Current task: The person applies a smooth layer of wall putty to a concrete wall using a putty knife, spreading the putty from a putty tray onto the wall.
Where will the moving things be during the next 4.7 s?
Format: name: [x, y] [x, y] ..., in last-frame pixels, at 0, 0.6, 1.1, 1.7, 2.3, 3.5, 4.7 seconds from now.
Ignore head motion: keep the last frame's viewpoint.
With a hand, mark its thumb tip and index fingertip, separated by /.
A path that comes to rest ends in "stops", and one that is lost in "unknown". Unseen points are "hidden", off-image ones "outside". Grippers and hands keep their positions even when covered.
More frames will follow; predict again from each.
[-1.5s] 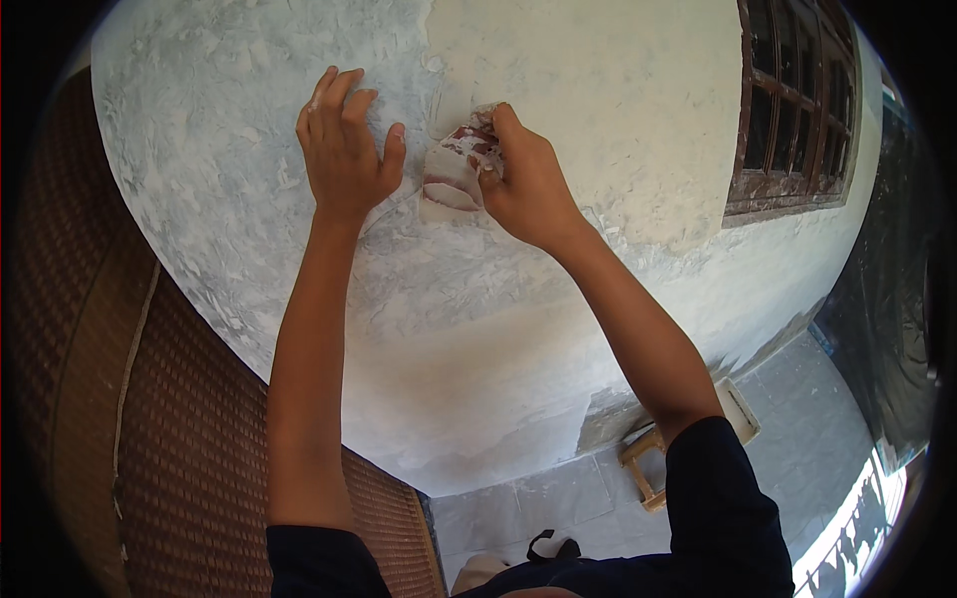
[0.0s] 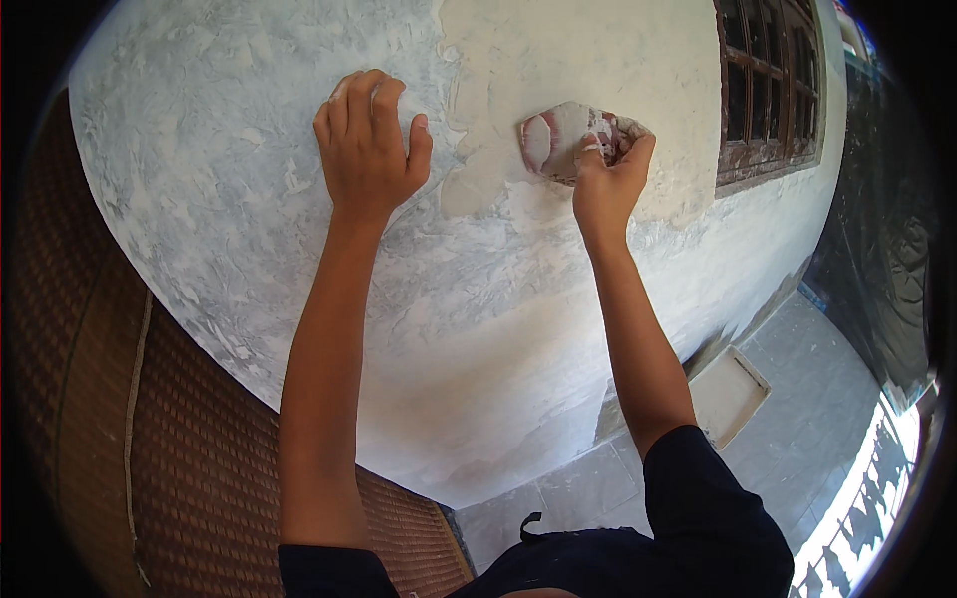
putty-covered red putty knife: [573, 144] [481, 127] [502, 90] [517, 55] [549, 74] [499, 73] [512, 22]
right hand: [589, 140]/[607, 130] [503, 119]/[495, 83] [518, 72]/[516, 44] [527, 50]/[534, 26] [564, 66]/[576, 41] [521, 65]/[520, 35] [528, 12]/outside

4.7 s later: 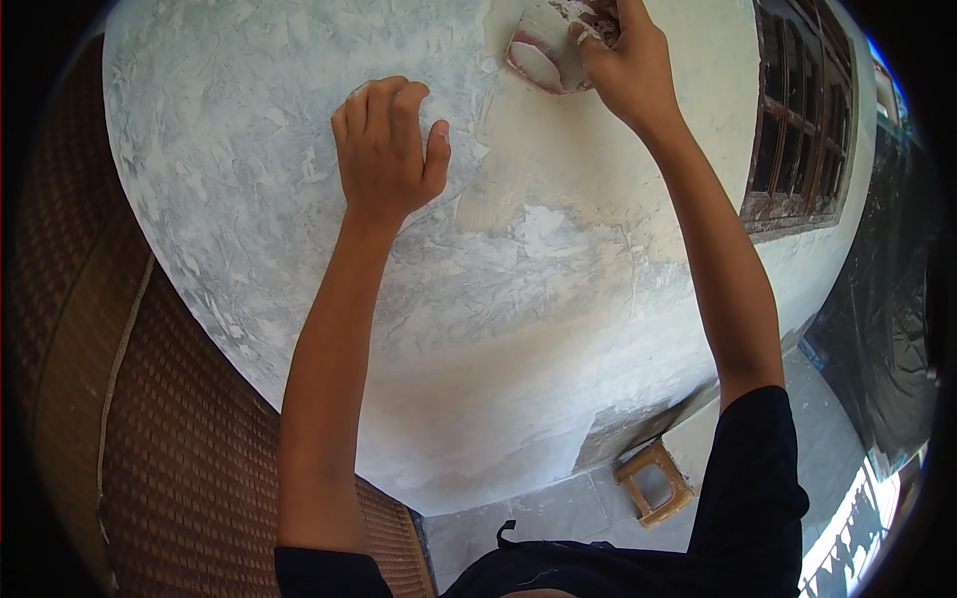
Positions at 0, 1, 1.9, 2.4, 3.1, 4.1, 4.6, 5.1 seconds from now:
putty-covered red putty knife: [556, 42] [543, 74] [655, 76] [635, 81] [640, 74] [712, 346] [691, 423] [692, 462]
left hand: [439, 121]/[424, 87] [434, 120]/[417, 88] [435, 122]/[420, 88] [426, 123]/[410, 89] [424, 126]/[411, 95] [655, 387]/[663, 372] [649, 434]/[658, 422] [639, 456]/[645, 443]
right hand: [574, 34]/[589, 10] [567, 62]/[574, 37] [656, 73]/[677, 65] [655, 82]/[670, 67] [635, 77]/[656, 63] [727, 346]/[729, 335] [704, 421]/[708, 416] [701, 464]/[705, 460]

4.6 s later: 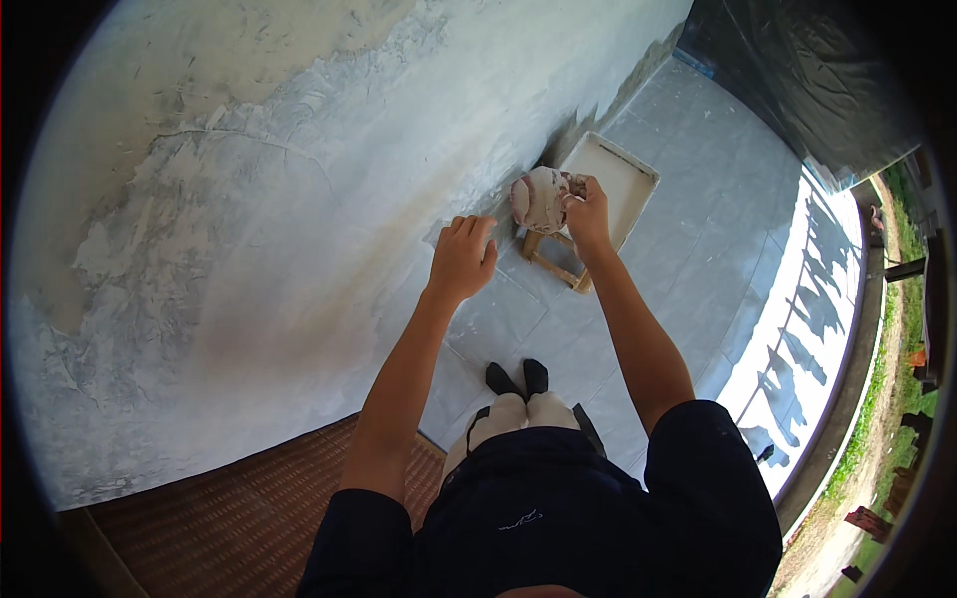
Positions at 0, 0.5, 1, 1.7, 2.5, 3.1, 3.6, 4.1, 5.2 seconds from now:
putty-covered red putty knife: [546, 200] [582, 235] [603, 229] [577, 225] [562, 218] [564, 227] [573, 235] [576, 247] [396, 201]
left hand: [489, 245]/[492, 225] [504, 261]/[504, 242] [536, 283]/[531, 268] [565, 268]/[551, 257] [558, 253]/[539, 249] [556, 243]/[545, 243] [553, 245]/[543, 251] [540, 260]/[530, 266] [335, 255]/[339, 237]
right hand: [563, 192]/[565, 183] [594, 234]/[598, 227] [612, 229]/[614, 225] [591, 223]/[585, 214] [572, 213]/[565, 206] [571, 218]/[567, 212] [578, 225]/[576, 220] [584, 240]/[581, 235] [417, 203]/[403, 183]

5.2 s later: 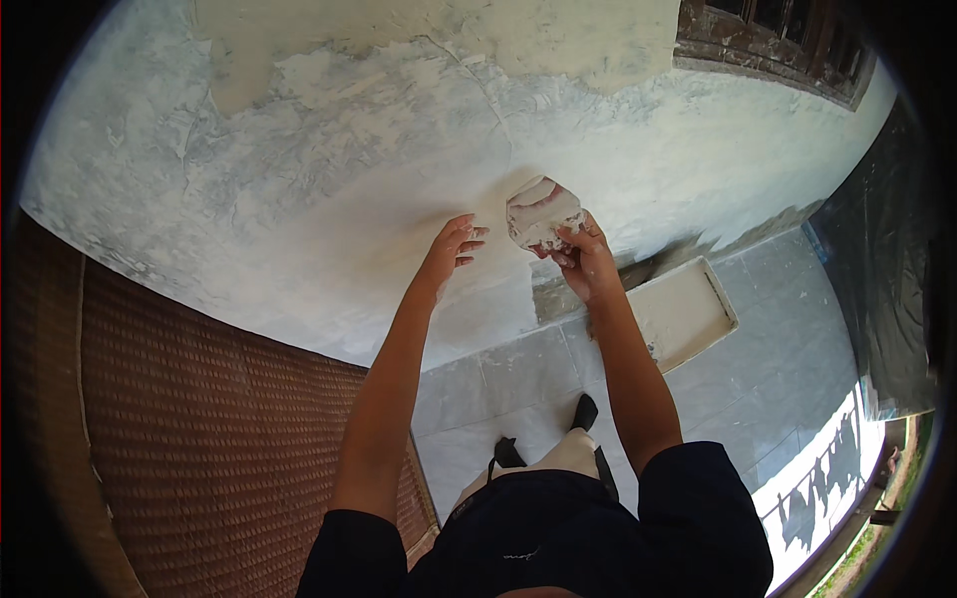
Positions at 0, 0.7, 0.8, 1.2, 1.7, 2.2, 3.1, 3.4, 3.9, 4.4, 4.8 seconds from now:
putty-covered red putty knife: [544, 217] [386, 145] [369, 130] [343, 123] [332, 99] [342, 101] [318, 60] [330, 44] [358, 19] [354, 31] [342, 47]
left hand: [468, 227]/[475, 216] [266, 160]/[263, 132] [249, 147]/[244, 119] [224, 120]/[212, 83] [195, 71]/[164, 56] [194, 79]/[160, 68] [207, 47]/[173, 35] [206, 50]/[174, 36] [210, 52]/[180, 40] unknown
right hand: [560, 229]/[557, 207] [380, 173]/[383, 176] [364, 170]/[376, 174] [342, 165]/[356, 165] [322, 145]/[317, 149] [337, 147]/[323, 146] [357, 49]/[358, 19] [374, 29]/[364, 0] [387, 18]/outside [389, 27]/[396, 3] [384, 41]/[389, 16]

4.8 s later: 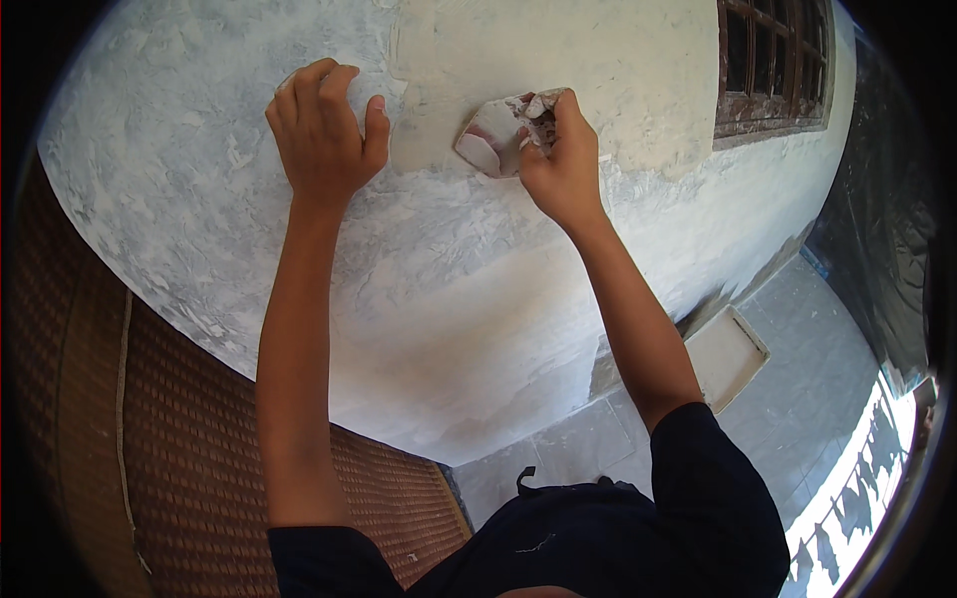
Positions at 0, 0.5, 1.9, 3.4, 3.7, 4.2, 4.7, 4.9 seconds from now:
putty-covered red putty knife: [507, 133] [594, 120] [527, 124] [562, 131] [553, 139] [612, 148] [602, 181] [613, 203]
right hand: [546, 136]/[555, 114] [594, 128]/[612, 116] [554, 124]/[569, 104] [576, 139]/[595, 127] [577, 147]/[596, 136] [613, 154]/[631, 148] [621, 191]/[636, 182] [628, 209]/[642, 200]

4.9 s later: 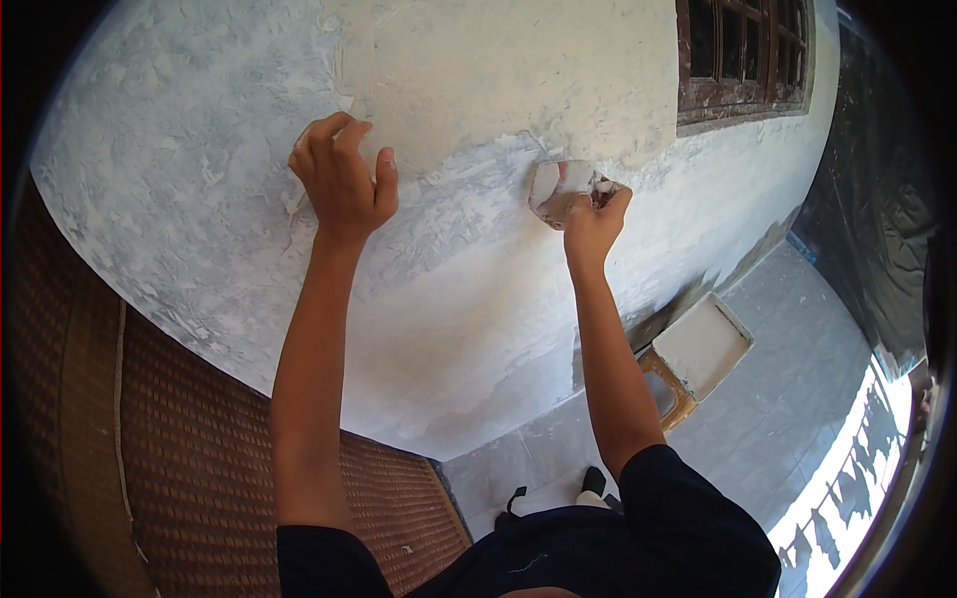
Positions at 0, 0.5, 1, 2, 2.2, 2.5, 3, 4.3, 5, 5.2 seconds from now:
putty-covered red putty knife: [568, 193] [649, 253] [700, 307] [725, 383] [715, 395] [702, 414] [692, 415] [705, 408] [692, 415] [695, 437]
left hand: [387, 150]/[367, 121] [586, 258]/[592, 239] [647, 314]/[656, 304] [658, 366]/[663, 353] [661, 378]/[664, 364] [666, 390]/[666, 376] [661, 401]/[649, 396] [662, 396]/[654, 399] stops
right hand: [583, 198]/[597, 188] [664, 256]/[674, 248] [712, 316]/[719, 308] [732, 392]/[740, 391] [724, 402]/[731, 401] [712, 421]/[717, 420] [699, 420]/[705, 420] [702, 420]/[708, 413] [687, 427]/[689, 421] [692, 449]/[693, 443]

